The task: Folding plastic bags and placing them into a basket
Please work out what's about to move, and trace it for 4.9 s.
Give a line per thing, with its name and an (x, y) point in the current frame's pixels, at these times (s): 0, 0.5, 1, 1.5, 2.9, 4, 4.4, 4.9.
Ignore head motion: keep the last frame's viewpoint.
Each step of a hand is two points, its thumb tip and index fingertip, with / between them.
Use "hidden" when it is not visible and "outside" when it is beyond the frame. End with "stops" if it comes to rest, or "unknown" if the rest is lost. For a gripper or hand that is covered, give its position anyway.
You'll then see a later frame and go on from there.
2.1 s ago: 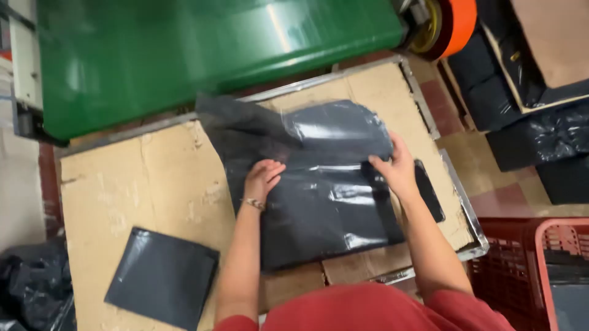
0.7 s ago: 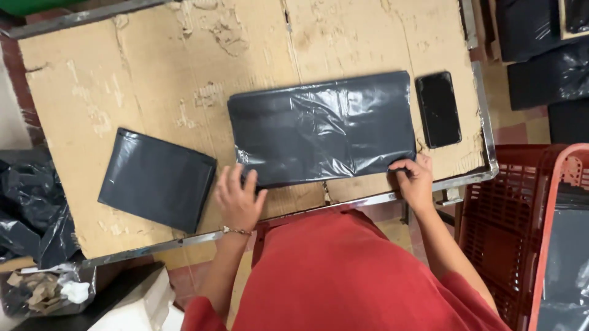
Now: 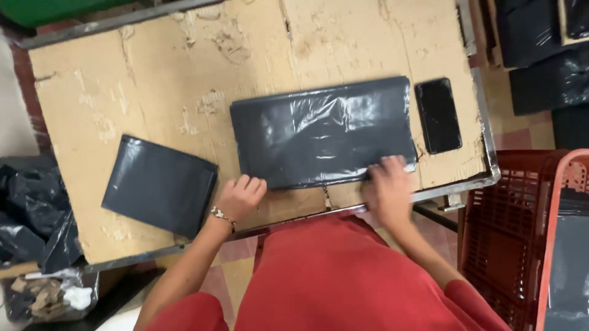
black plastic bag: (322, 134) (363, 147) (377, 150) (161, 192) (449, 311) outside outside outside
left hand: (262, 188)/(262, 184) (322, 115)/(328, 144) (345, 124)/(338, 113) (129, 187)/(111, 181) (388, 255)/(394, 203) (546, 323)/(525, 284) (537, 326)/(528, 291) (305, 238)/(306, 230)
right hand: (370, 185)/(370, 167) (368, 191)/(362, 190) (389, 186)/(391, 180) (241, 186)/(244, 172) (444, 266)/(462, 260) (550, 241)/outside (553, 244)/outside (385, 186)/(392, 174)

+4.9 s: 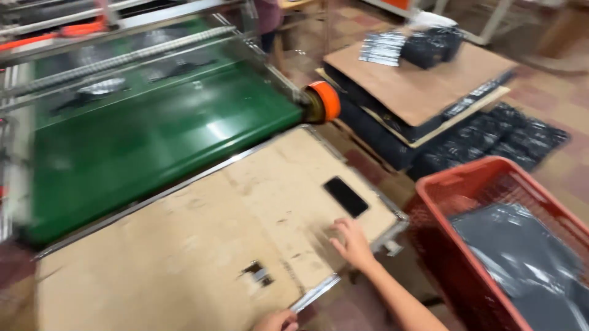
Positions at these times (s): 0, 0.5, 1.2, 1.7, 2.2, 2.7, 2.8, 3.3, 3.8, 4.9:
black plastic bag: hidden outside outside outside (10, 149) outside outside outside outside outside
black plastic bag: hidden (49, 79) (49, 79) (49, 79) (189, 120) (259, 178) stops
left hand: (298, 325)/(296, 319) outside (170, 310)/(172, 309) (140, 224)/(147, 225) (100, 231)/(126, 233) outside outside (158, 288)/(157, 280) outside outside
right hand: (330, 238)/(330, 228) (264, 253)/(276, 230) (268, 238)/(277, 232) (239, 176)/(241, 177) (240, 161)/(243, 168) (236, 263)/(225, 279) (230, 274)/(225, 293) (235, 311)/(229, 291) (226, 298)/(224, 299) (229, 296)/(233, 292)

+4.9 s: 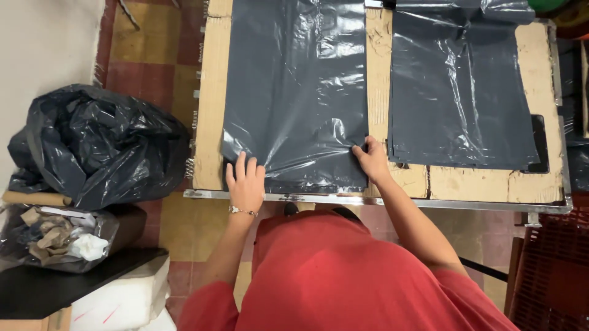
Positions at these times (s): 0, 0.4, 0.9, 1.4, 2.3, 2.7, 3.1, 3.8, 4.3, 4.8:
black plastic bag: (296, 97) (320, 77) outside (324, 45) (326, 34) (316, 90) (319, 92) (320, 133) (335, 131) (286, 128)
black plastic bag: (460, 87) (460, 87) (460, 87) (460, 87) (460, 87) (460, 87) (460, 87) (460, 87) (460, 87) (485, 84)
left hand: (262, 168)/(259, 173) (251, 173)/(254, 165) (183, 148)/(205, 125) (253, 43)/(245, 49) (286, 48)/(293, 54) (239, 67)/(240, 64) (276, 141)/(268, 113) (312, 185)/(305, 179) (292, 113)/(286, 118) (380, 135)/(402, 111)
right hand: (355, 148)/(358, 147) (367, 128)/(367, 119) (446, 159)/(437, 153) (367, 26)/(371, 29) (358, 7)/outside (369, 133)/(366, 127) (372, 142)/(369, 138) (306, 190)/(300, 179) (360, 153)/(352, 157) (413, 148)/(421, 140)

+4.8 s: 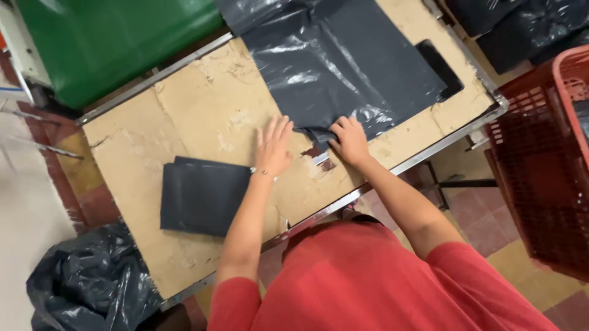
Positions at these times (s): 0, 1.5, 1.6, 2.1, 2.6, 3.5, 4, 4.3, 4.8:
black plastic bag: (336, 64) (331, 95) (331, 95) (329, 91) (328, 86) (341, 122) (340, 116) (344, 117) (358, 124)
left hand: (287, 154)/(291, 124) (274, 82)/(256, 86) (267, 85)/(257, 89) (260, 83)/(251, 77) (348, 89)/(336, 72) (273, 115)/(248, 110) (325, 131)/(308, 106) (315, 179)/(308, 175) (313, 118)/(314, 128)
right hand: (330, 141)/(331, 130) (363, 30)/(369, 26) (363, 26)/(368, 26) (364, 3)/(365, 1) (347, 23)/(362, 16) (416, 114)/(407, 118) (355, 98)/(352, 73) (340, 183)/(329, 154) (392, 142)/(385, 143)

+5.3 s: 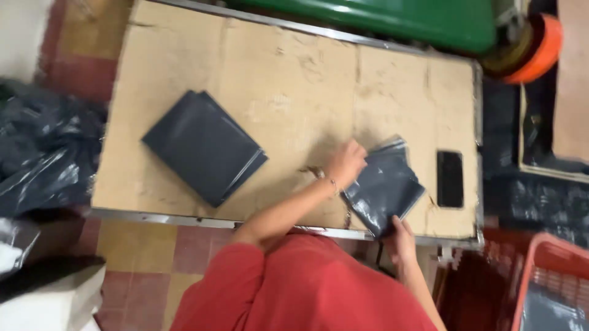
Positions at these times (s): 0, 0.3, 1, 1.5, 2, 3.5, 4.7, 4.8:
black plastic bag: (204, 147) (204, 147) (201, 187) (223, 149) (219, 149) (514, 321) hidden hidden
black plastic bag: (383, 188) (338, 180) (220, 143) (217, 142) (219, 147) outside hidden hidden
left hand: (365, 164)/(362, 155) (301, 177)/(291, 159) (125, 118)/(164, 124) (177, 117)/(175, 104) (195, 125)/(178, 107) (363, 207)/(362, 198) (238, 40)/(237, 46) (233, 34)/(235, 41)
right hand: (395, 217)/(394, 214) (365, 188)/(362, 174) (256, 144)/(266, 129) (245, 155)/(256, 147) (189, 208)/(179, 183) outside (366, 86)/(363, 87) (368, 78)/(363, 78)

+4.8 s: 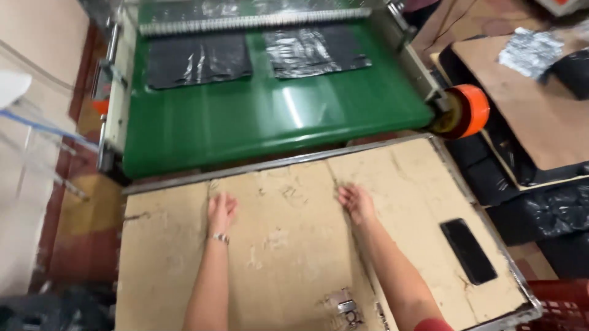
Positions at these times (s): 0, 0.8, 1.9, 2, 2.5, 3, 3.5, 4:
black plastic bag: (199, 59) (192, 189) outside (211, 328) (198, 320) (212, 310) (219, 286) outside
black plastic bag: (315, 50) (342, 161) (362, 208) stops
left hand: (223, 190)/(226, 193) (183, 267)/(186, 259) (147, 328)/(136, 311) outside/(143, 329) outside (247, 309)/(230, 285) (249, 283)/(238, 266) (137, 290)/(170, 279)
right hand: (353, 183)/(348, 182) (381, 256)/(382, 251) (291, 298)/(294, 294) (290, 278)/(293, 270) (309, 309)/(316, 301) (273, 236)/(284, 218) (257, 207)/(259, 186) (292, 302)/(290, 300)

